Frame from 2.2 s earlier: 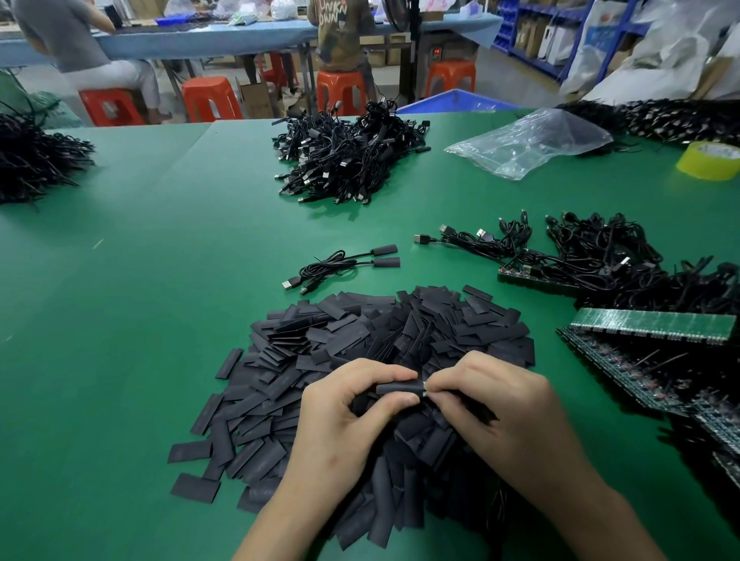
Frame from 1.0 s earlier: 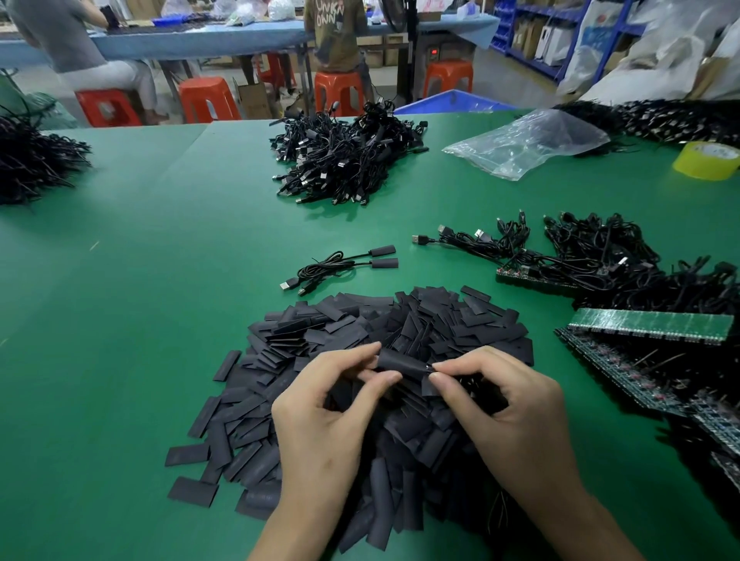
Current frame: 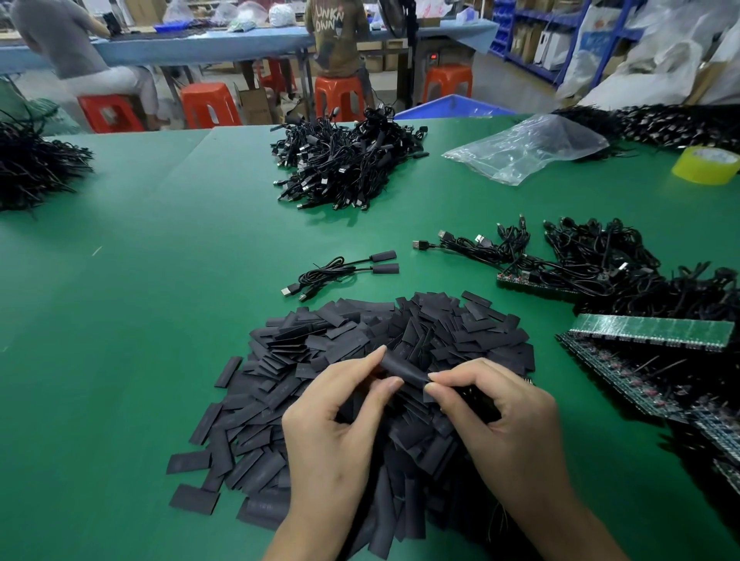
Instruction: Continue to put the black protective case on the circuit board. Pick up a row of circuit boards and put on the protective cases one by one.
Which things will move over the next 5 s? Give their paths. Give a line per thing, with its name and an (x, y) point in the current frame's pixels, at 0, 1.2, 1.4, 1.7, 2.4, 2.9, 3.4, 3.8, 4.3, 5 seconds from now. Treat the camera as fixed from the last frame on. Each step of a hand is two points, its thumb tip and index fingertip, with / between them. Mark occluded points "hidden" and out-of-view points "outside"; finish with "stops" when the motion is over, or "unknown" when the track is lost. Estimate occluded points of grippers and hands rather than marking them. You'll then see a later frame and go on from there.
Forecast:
black USB cable with circuit board: (437, 382) (457, 349) (409, 272) (361, 243) (337, 263) stops
black protective sleeve: (405, 369) (433, 272) (400, 215) (384, 219) (381, 242) stops
black USB cable with circuit board: (497, 526) (497, 526) (497, 526) (497, 526) (497, 526) (499, 498) (494, 502) (495, 472) (507, 470) (446, 381)
left hand: (395, 381)/(385, 348) (459, 365)/(464, 394) (399, 290)/(407, 321) (350, 243)/(342, 248) (454, 316)/(455, 306) (536, 405)/(489, 399) (524, 399)/(505, 408) (469, 367)/(472, 368) (464, 362)/(457, 367) (410, 392)/(404, 370)
right hand: (434, 387)/(434, 385) (531, 327)/(506, 326) (500, 335)/(492, 340) (471, 347)/(475, 362) (532, 330)/(510, 343) (596, 333)/(552, 349) (605, 334)/(565, 352) (494, 334)/(482, 361) (500, 335)/(493, 361) (452, 369)/(419, 388)

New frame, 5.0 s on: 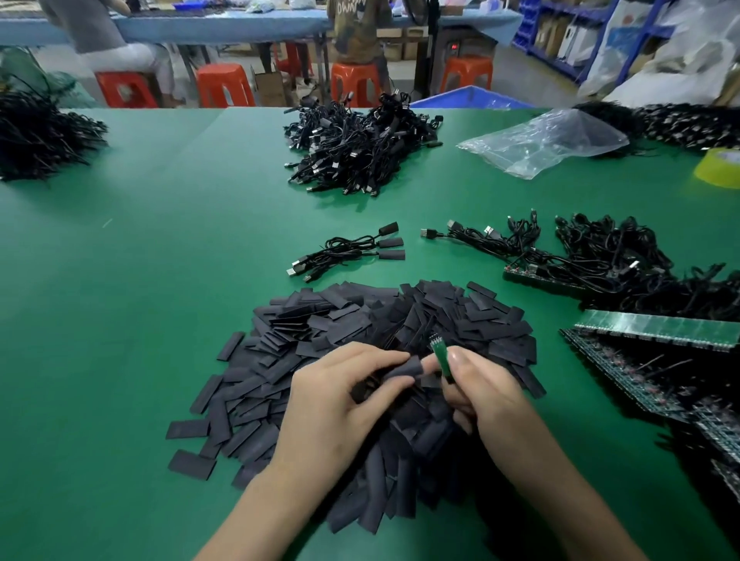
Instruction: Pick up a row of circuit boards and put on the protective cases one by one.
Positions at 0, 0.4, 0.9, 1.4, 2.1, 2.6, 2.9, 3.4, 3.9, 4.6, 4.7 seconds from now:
black USB cable with circuit board: (445, 364) (430, 368) (424, 387) (424, 383) (424, 383) (426, 378) (423, 377) (428, 369) stops
black protective sleeve: (404, 370) (396, 360) (404, 383) (399, 382) (401, 382) (405, 377) (400, 373) (396, 357) (399, 349) stops
left hand: (408, 375)/(404, 353) (392, 372)/(392, 352) (399, 386)/(405, 366) (400, 377)/(397, 371) (402, 387)/(406, 367) (402, 383)/(404, 360) (398, 383)/(398, 358) (397, 370)/(381, 337) (398, 364)/(380, 344) (376, 350)/(372, 337) (370, 351)/(371, 338)
right hand: (452, 353)/(418, 372) (433, 367)/(437, 381) (425, 385)/(424, 396) (426, 376)/(428, 391) (427, 383)/(430, 384) (422, 383)/(427, 372) (426, 381)/(427, 384) (428, 372)/(428, 373) (428, 368)/(428, 370) (428, 369)/(425, 367) (425, 370)/(422, 372)

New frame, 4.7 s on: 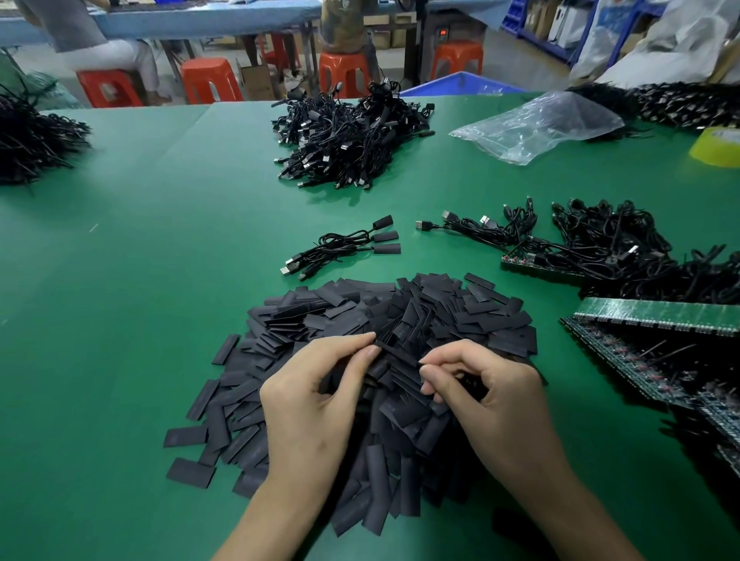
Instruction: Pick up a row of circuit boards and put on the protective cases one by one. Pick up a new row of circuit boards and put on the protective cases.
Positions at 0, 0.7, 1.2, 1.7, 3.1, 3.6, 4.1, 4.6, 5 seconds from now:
black USB cable with circuit board: (424, 365) (424, 369) (426, 367) (435, 358) (327, 255) (323, 260) stops
black protective sleeve: (398, 353) (398, 353) (398, 352) (409, 337) (385, 240) stops
row of green circuit boards with cables: (543, 268) (543, 268) (543, 268) (543, 268) (543, 268) (549, 270) (573, 242) (611, 123) (651, 70)
left hand: (369, 351)/(369, 337) (374, 353)/(376, 338) (385, 363)/(380, 338) (397, 366)/(378, 320) (367, 253)/(384, 211) (518, 270)/(520, 254) (533, 224)/(529, 223) (544, 100)/(540, 96) (547, 28)/(569, 14)
right hand: (425, 367)/(422, 370) (426, 370)/(422, 375) (426, 367)/(420, 374) (432, 355)/(429, 366) (504, 315)/(499, 316) (524, 310)/(516, 316) (519, 309)/(514, 319) (515, 312)/(513, 309) (553, 316)/(544, 308)

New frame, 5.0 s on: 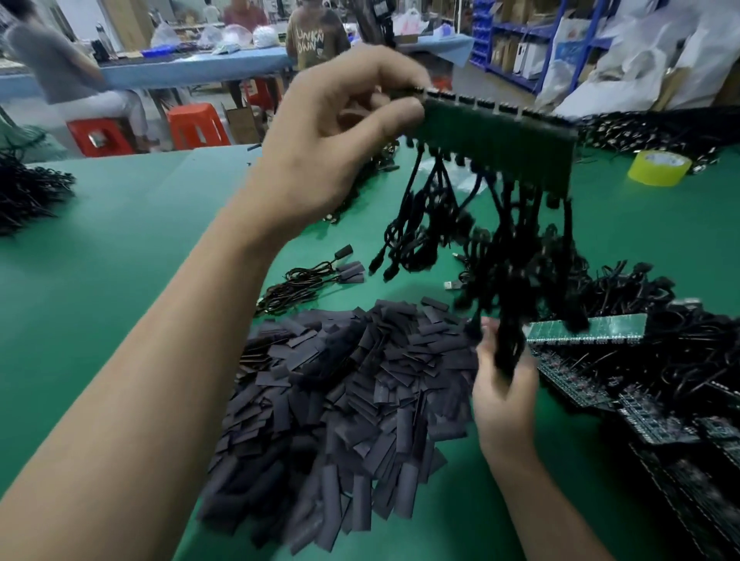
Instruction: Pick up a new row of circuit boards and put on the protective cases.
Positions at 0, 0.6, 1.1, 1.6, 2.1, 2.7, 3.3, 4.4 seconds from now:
row of green circuit boards with cables: (491, 141) (364, 444) (339, 388) (371, 403) (344, 403) (352, 435) (369, 440) (369, 440)
black USB cable with circuit board: hidden hidden hidden hidden hidden hidden (295, 393) (365, 369)
left hand: (416, 110)/(428, 102) (354, 330)/(375, 325) (220, 391)/(276, 438) (315, 412)/(311, 417) (324, 421)/(327, 407) (328, 436)/(333, 431) (295, 403)/(283, 403) (305, 384)/(301, 372)
right hand: (489, 333)/(479, 326) (352, 403)/(331, 380) (375, 389)/(366, 434) (414, 399)/(410, 404) (325, 402)/(340, 400) (340, 428)/(346, 434) (314, 429)/(305, 430) (374, 377)/(370, 380)

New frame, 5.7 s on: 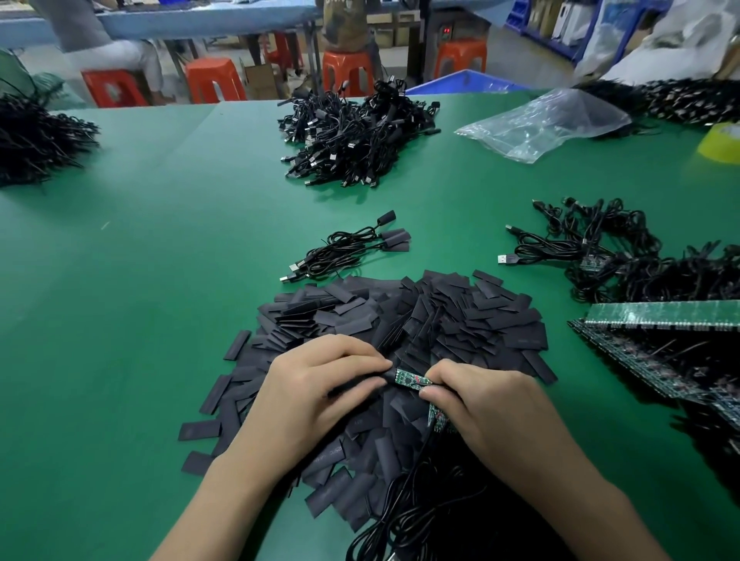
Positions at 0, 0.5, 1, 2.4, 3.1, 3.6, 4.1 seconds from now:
black USB cable with circuit board: (414, 379) (418, 376) (415, 376) (420, 374) (425, 380) (424, 371) (429, 368)
black protective sleeve: (387, 374) (390, 369) (385, 369) (398, 375) (405, 379) (404, 370) (399, 361)
left hand: (380, 375)/(386, 359) (385, 375)/(390, 356) (381, 372)/(385, 351) (393, 378)/(397, 355) (396, 382)/(399, 361) (397, 377)/(398, 352) (394, 367)/(384, 337)
right hand: (423, 394)/(436, 396) (425, 382)/(436, 390) (423, 385)/(438, 395) (425, 375)/(428, 386) (429, 380)/(430, 395) (433, 375)/(430, 385) (431, 370)/(435, 387)

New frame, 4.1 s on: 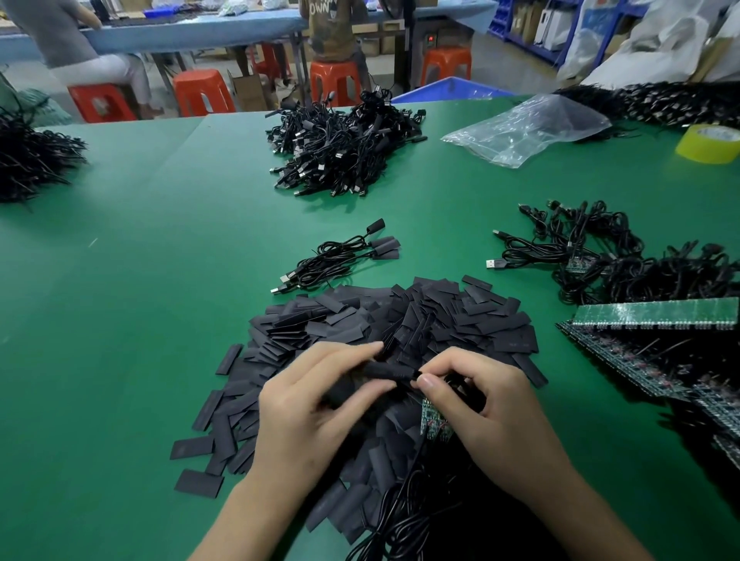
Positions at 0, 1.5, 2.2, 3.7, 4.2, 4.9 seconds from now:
black USB cable with circuit board: (419, 377) (418, 373) (431, 365) (409, 394) (422, 373) (427, 364)
black protective sleeve: (388, 371) (390, 371) (409, 358) (399, 399) (401, 384) (409, 386)
left hand: (383, 377)/(373, 347) (386, 376)/(380, 351) (386, 368)/(388, 327) (404, 395)/(401, 387) (404, 402)/(397, 369) (399, 410)/(396, 390)
right hand: (421, 379)/(424, 395) (421, 371)/(422, 383) (428, 364)/(428, 385) (412, 384)/(413, 392) (424, 371)/(425, 382) (431, 366)/(423, 368)

